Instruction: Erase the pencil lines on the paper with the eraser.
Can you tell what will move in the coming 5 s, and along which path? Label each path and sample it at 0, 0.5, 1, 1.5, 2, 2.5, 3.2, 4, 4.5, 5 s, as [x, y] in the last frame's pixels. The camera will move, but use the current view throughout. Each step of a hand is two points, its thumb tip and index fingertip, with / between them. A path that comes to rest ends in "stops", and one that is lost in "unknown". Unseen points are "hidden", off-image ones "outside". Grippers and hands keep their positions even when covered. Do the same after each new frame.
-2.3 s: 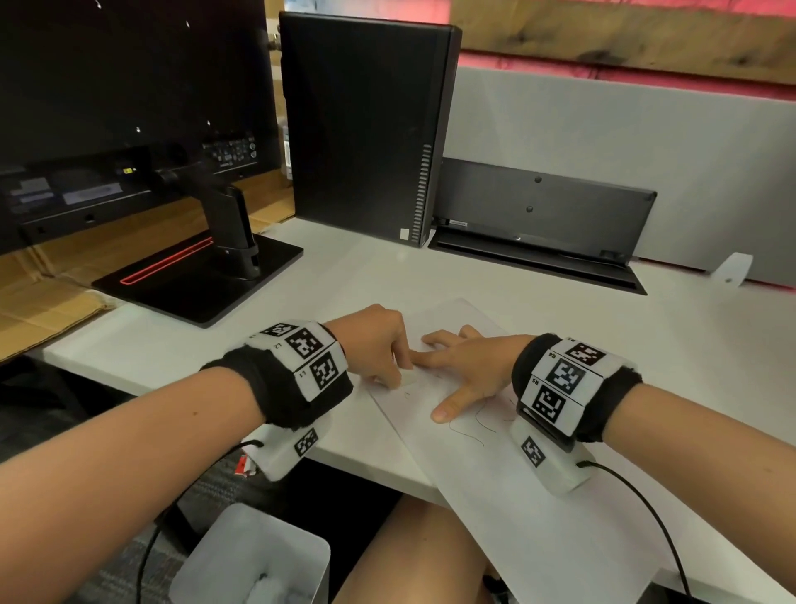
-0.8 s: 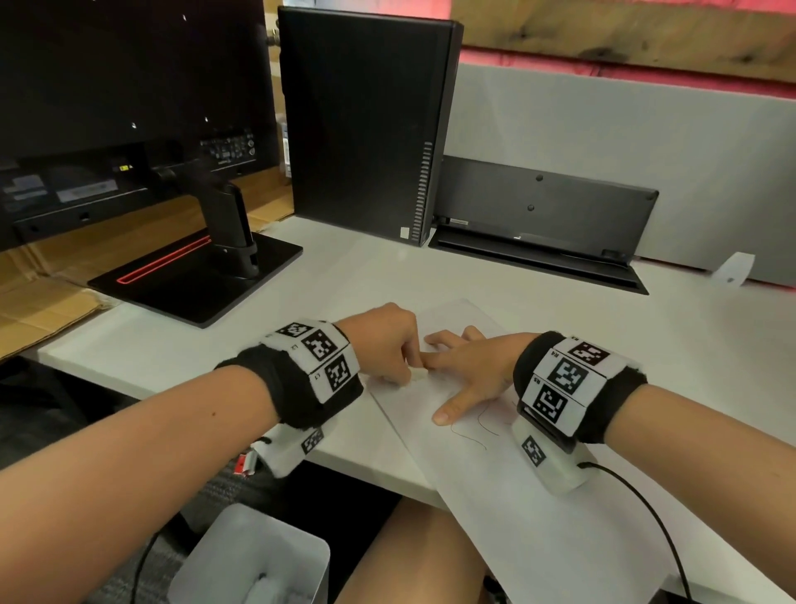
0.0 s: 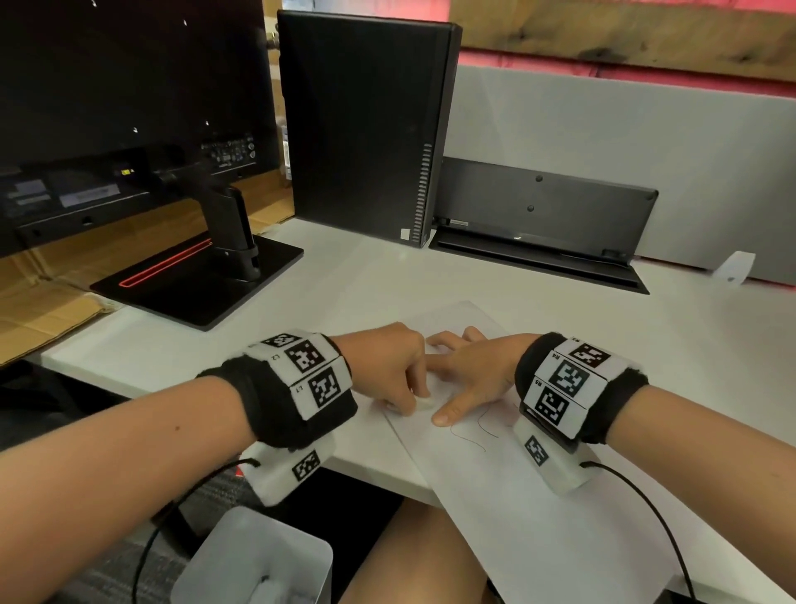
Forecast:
white eraser: [420, 402] [417, 377] [422, 391] [417, 374] [422, 394] [417, 373] [406, 370] [398, 357] [410, 373] [417, 388]
left hand: [413, 399]/[422, 399] [410, 378]/[422, 372] [415, 391]/[423, 389] [409, 378]/[420, 375] [413, 393]/[422, 391] [408, 376]/[420, 376] [399, 373]/[407, 370] [396, 357]/[400, 346] [402, 376]/[416, 370] [406, 388]/[420, 382]
right hand: [430, 427]/[405, 362] [431, 425]/[402, 359] [432, 423]/[400, 362] [432, 423]/[401, 362] [431, 425]/[401, 365] [432, 423]/[401, 360] [432, 422]/[401, 349] [445, 418]/[415, 342] stops

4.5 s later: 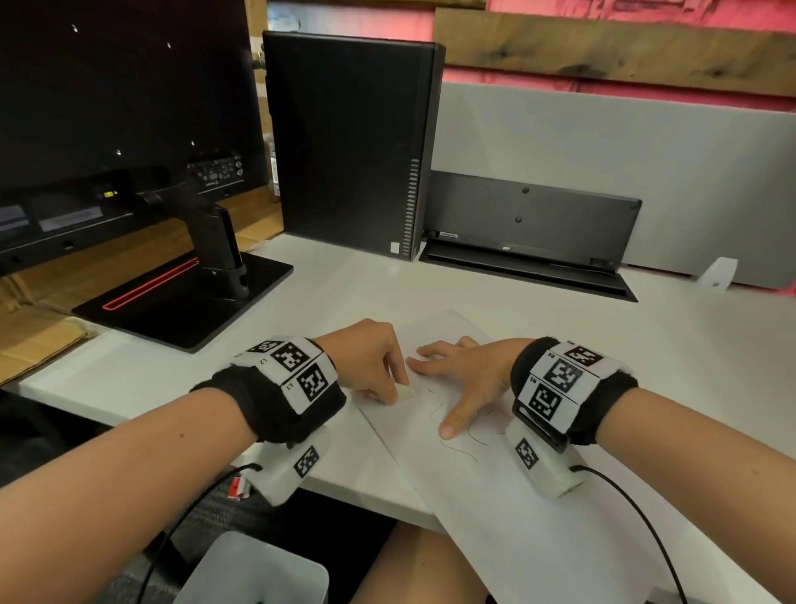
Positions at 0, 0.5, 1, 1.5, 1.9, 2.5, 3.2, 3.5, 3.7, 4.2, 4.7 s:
white eraser: [403, 391] [410, 406] [382, 363] [409, 359] [422, 371] [416, 385] [389, 381] [392, 379] [409, 400] [395, 388] [423, 371]
white paper sheet with pencil lines: [505, 473] [505, 473] [505, 473] [505, 473] [524, 451] [514, 433] stops
left hand: [395, 394]/[409, 387] [399, 406]/[413, 400] [378, 369]/[387, 359] [397, 366]/[398, 325] [374, 408]/[392, 351] [389, 416]/[395, 353] [371, 410]/[389, 358] [370, 411]/[389, 360] [371, 412]/[388, 353] [370, 412]/[388, 355] [367, 412]/[384, 348]
right hand: [440, 438]/[406, 359] [441, 436]/[407, 360] [442, 401]/[414, 353] [413, 366]/[417, 363] [422, 372]/[423, 367] [406, 389]/[409, 389] [382, 390]/[375, 386] [396, 383]/[380, 383] [415, 402]/[393, 406] [396, 393]/[380, 393] [416, 375]/[413, 375]

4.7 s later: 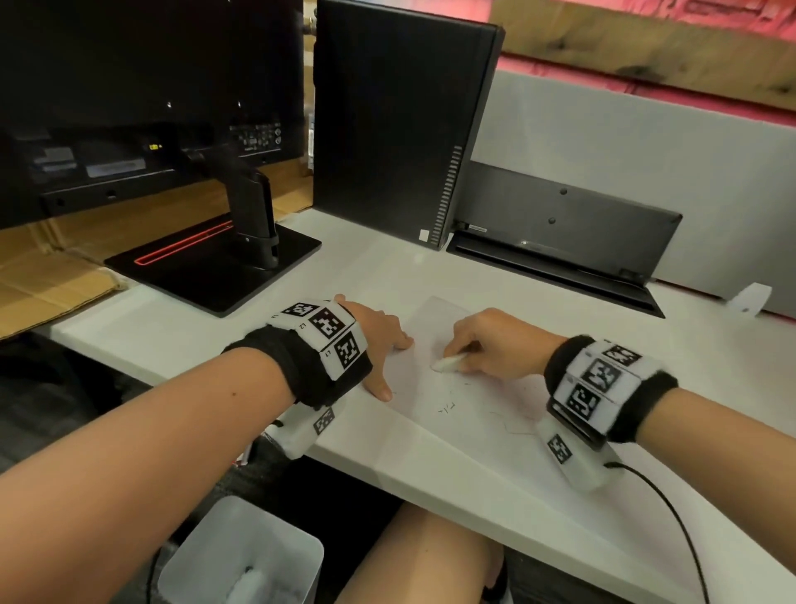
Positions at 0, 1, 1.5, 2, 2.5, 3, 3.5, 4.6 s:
white eraser: [449, 362] [455, 351] [441, 329] [443, 332] [444, 354] [448, 366] [456, 389] [462, 392]
left hand: [390, 396]/[410, 335] [430, 399]/[418, 340] [426, 402]/[398, 351] [428, 399]/[395, 348] [428, 401]/[393, 349] [428, 399]/[396, 347] stops
right hand: [442, 366]/[438, 365] [440, 355]/[441, 352] [429, 335]/[435, 334] [430, 337]/[433, 335] [431, 357]/[430, 355] [442, 369]/[435, 368] [466, 390]/[444, 389] [460, 393]/[450, 392]

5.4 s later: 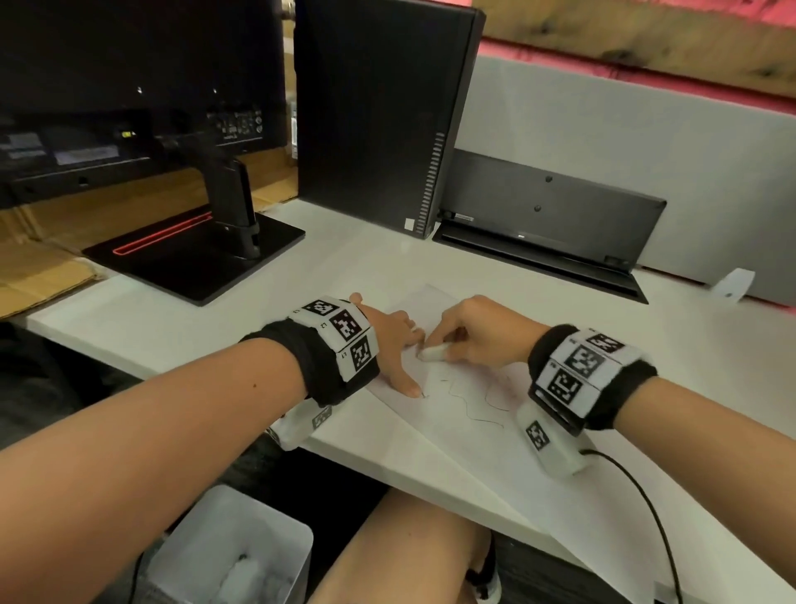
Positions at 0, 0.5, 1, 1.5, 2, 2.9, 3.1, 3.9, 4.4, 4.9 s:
white eraser: [434, 354] [441, 361] [453, 380] [464, 388] [452, 366] [443, 366] [456, 399] [449, 389] [456, 397] [456, 399]
white paper sheet with pencil lines: [512, 436] [512, 436] [512, 436] [512, 436] [498, 442] stops
right hand: [421, 355]/[419, 353] [432, 366]/[423, 362] [446, 382]/[441, 387] [466, 390]/[445, 388] [441, 366]/[443, 365] [430, 369]/[429, 371] [451, 401]/[441, 402] [450, 394]/[436, 396] [456, 399]/[442, 401] [463, 401]/[445, 401]

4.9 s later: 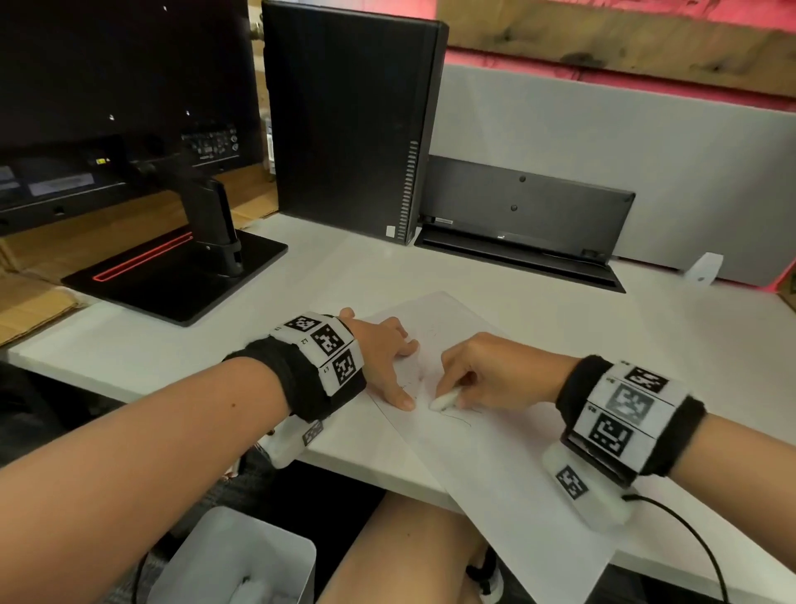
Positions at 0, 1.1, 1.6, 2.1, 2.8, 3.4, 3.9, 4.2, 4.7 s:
white eraser: [445, 399] [434, 354] [451, 365] [442, 382] [426, 381] [439, 408] [427, 383] [443, 409] [448, 416]
left hand: [418, 401]/[418, 338] [436, 362]/[424, 357] [413, 344]/[406, 351] [400, 394]/[413, 346] [415, 415]/[419, 356] [411, 415]/[413, 344] stops
right hand: [452, 400]/[435, 401] [443, 363]/[436, 356] [448, 367]/[457, 364] [454, 383]/[449, 380] [419, 386]/[411, 386] [439, 409]/[418, 410] [427, 390]/[407, 388] [441, 410]/[426, 415] [446, 418]/[427, 426]

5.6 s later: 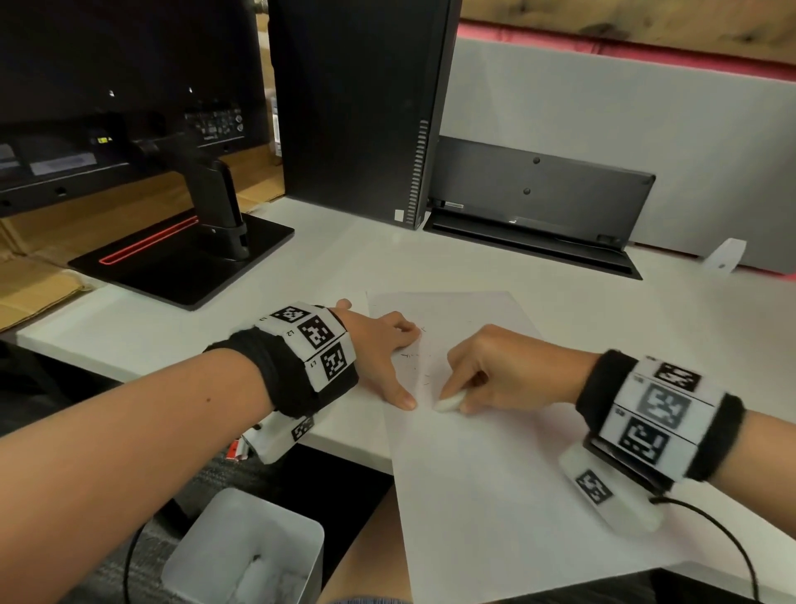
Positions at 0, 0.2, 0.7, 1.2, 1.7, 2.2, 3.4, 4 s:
white eraser: [450, 400] [431, 372] [425, 363] [427, 362] [426, 359] [424, 360] [438, 386] [453, 400]
left hand: [417, 401]/[419, 326] [418, 404]/[422, 329] [420, 403]/[423, 332] [415, 409]/[423, 333] [408, 392]/[420, 335] stops
right hand: [456, 405]/[432, 404] [428, 378]/[413, 371] [423, 371]/[410, 367] [422, 368]/[409, 364] [423, 367]/[408, 360] [422, 365]/[409, 361] [441, 391]/[423, 391] [459, 406]/[437, 407]

